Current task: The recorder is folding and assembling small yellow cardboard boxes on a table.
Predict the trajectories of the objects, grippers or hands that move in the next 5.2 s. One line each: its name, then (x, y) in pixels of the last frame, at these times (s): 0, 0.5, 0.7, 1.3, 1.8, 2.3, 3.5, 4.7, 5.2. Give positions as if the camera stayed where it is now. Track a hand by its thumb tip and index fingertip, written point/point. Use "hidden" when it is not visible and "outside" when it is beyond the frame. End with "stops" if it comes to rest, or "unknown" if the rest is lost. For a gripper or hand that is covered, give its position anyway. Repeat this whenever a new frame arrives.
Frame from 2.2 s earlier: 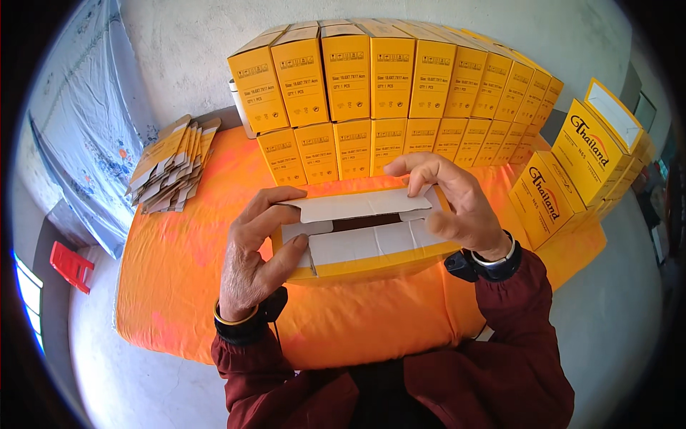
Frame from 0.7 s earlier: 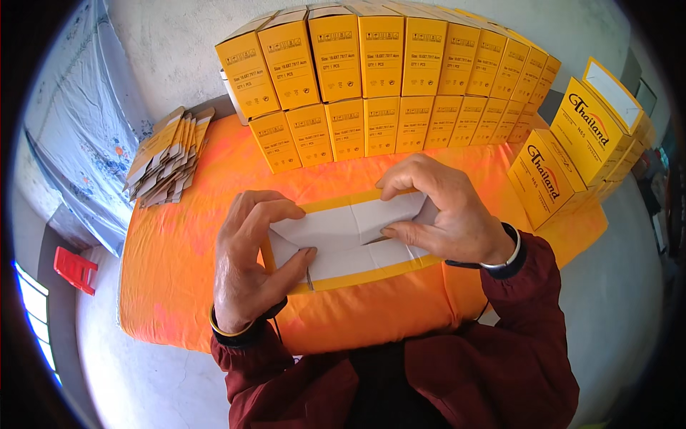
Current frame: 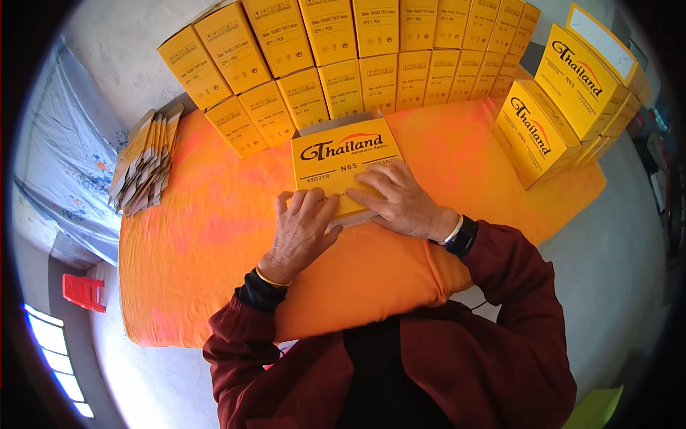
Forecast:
yellow Thailand cardboard box: (347, 168) (345, 190) (349, 192) (345, 192) (349, 188) (328, 173) (371, 205) (370, 214) (332, 197)
left hand: (334, 223)/(335, 199) (329, 229)/(331, 218) (335, 231)/(336, 218) (327, 236)/(334, 204) (308, 212)/(284, 171) (279, 224)/(247, 178) (320, 173)/(316, 144) (320, 209)/(322, 184) (300, 211)/(271, 147)
right hand: (373, 213)/(356, 192) (362, 219)/(348, 206) (369, 226)/(354, 206) (373, 223)/(363, 190) (378, 177)/(371, 158) (378, 182)/(380, 130) (422, 157)/(414, 137) (408, 207)/(397, 187) (377, 211)/(380, 151)

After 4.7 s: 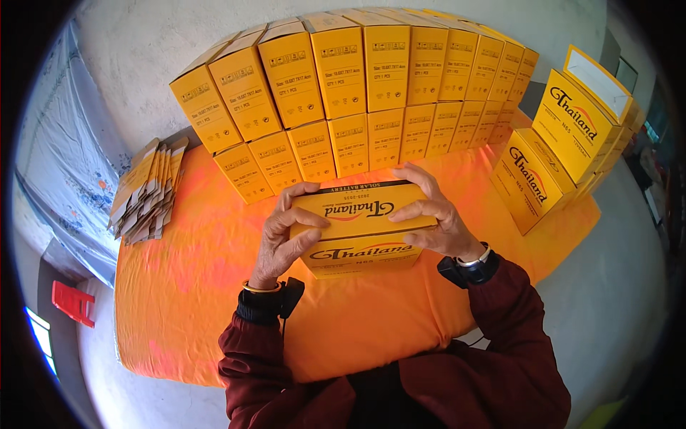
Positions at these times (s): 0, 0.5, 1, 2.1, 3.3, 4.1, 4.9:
yellow Thailand cardboard box: (362, 225) (327, 220) (346, 203) (528, 119) (518, 118) stops
left hand: (323, 240)/(325, 217) (304, 242)/(280, 181) (312, 243)/(306, 202) (320, 246)/(317, 214) (260, 198)/(254, 184) unknown
right hand: (405, 240)/(396, 221) (377, 246)/(381, 190) (390, 255)/(399, 203) (534, 152)/(562, 146) (310, 258)/(308, 255) (317, 227)/(314, 232) (318, 227)/(315, 234)

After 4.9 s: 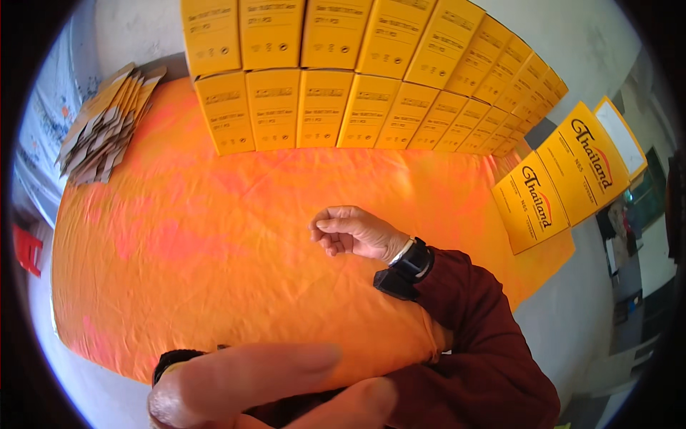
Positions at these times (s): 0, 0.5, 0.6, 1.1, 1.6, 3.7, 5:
left hand: (372, 427)/outside (357, 393)/(361, 398) (386, 381)/(387, 384) outside outside (386, 352)/(379, 322) (98, 177)/(110, 186)
right hand: (323, 220)/(316, 227) (319, 218)/(312, 224) (319, 218)/(312, 224) (306, 221)/(299, 228) (518, 350)/(478, 352) unknown

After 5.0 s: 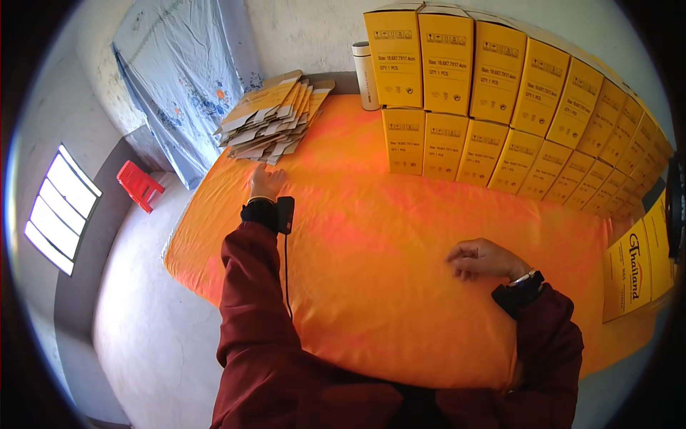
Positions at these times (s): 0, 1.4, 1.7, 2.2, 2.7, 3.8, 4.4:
stack of flattened yellow boxes: (272, 118) (239, 188) (227, 229) (239, 245) stops
yellow Thailand cardboard box: (259, 101) (259, 101) (259, 101) (222, 186) (224, 186) (415, 190) (499, 207)
left hand: (263, 159)/(271, 170) (205, 247)/(207, 249) (210, 291)/(213, 292) (214, 239)/(191, 232) (244, 231)/(226, 222) (380, 156)/(343, 121) (486, 214)/(435, 141)
right hand: (456, 261)/(450, 262) (451, 252)/(451, 260) (455, 251)/(456, 257) (462, 257)/(461, 258) (450, 279)/(450, 269) (492, 250)/(499, 202) (571, 220)/(555, 195)

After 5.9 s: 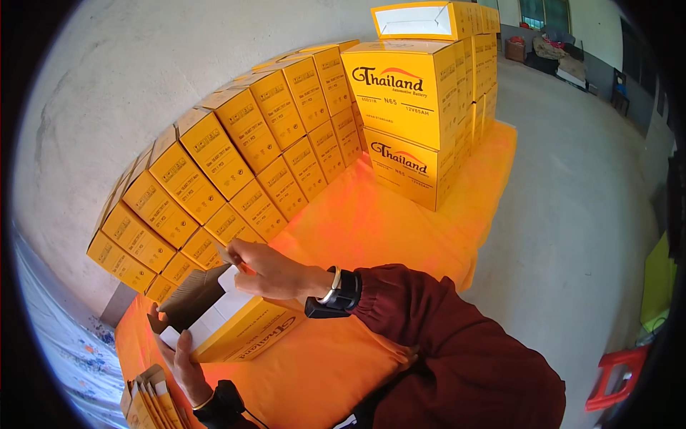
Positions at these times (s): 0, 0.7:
left hand: (184, 338)/(161, 306) (195, 327)/(174, 296)
right hand: (238, 280)/(237, 265) (264, 266)/(242, 244)

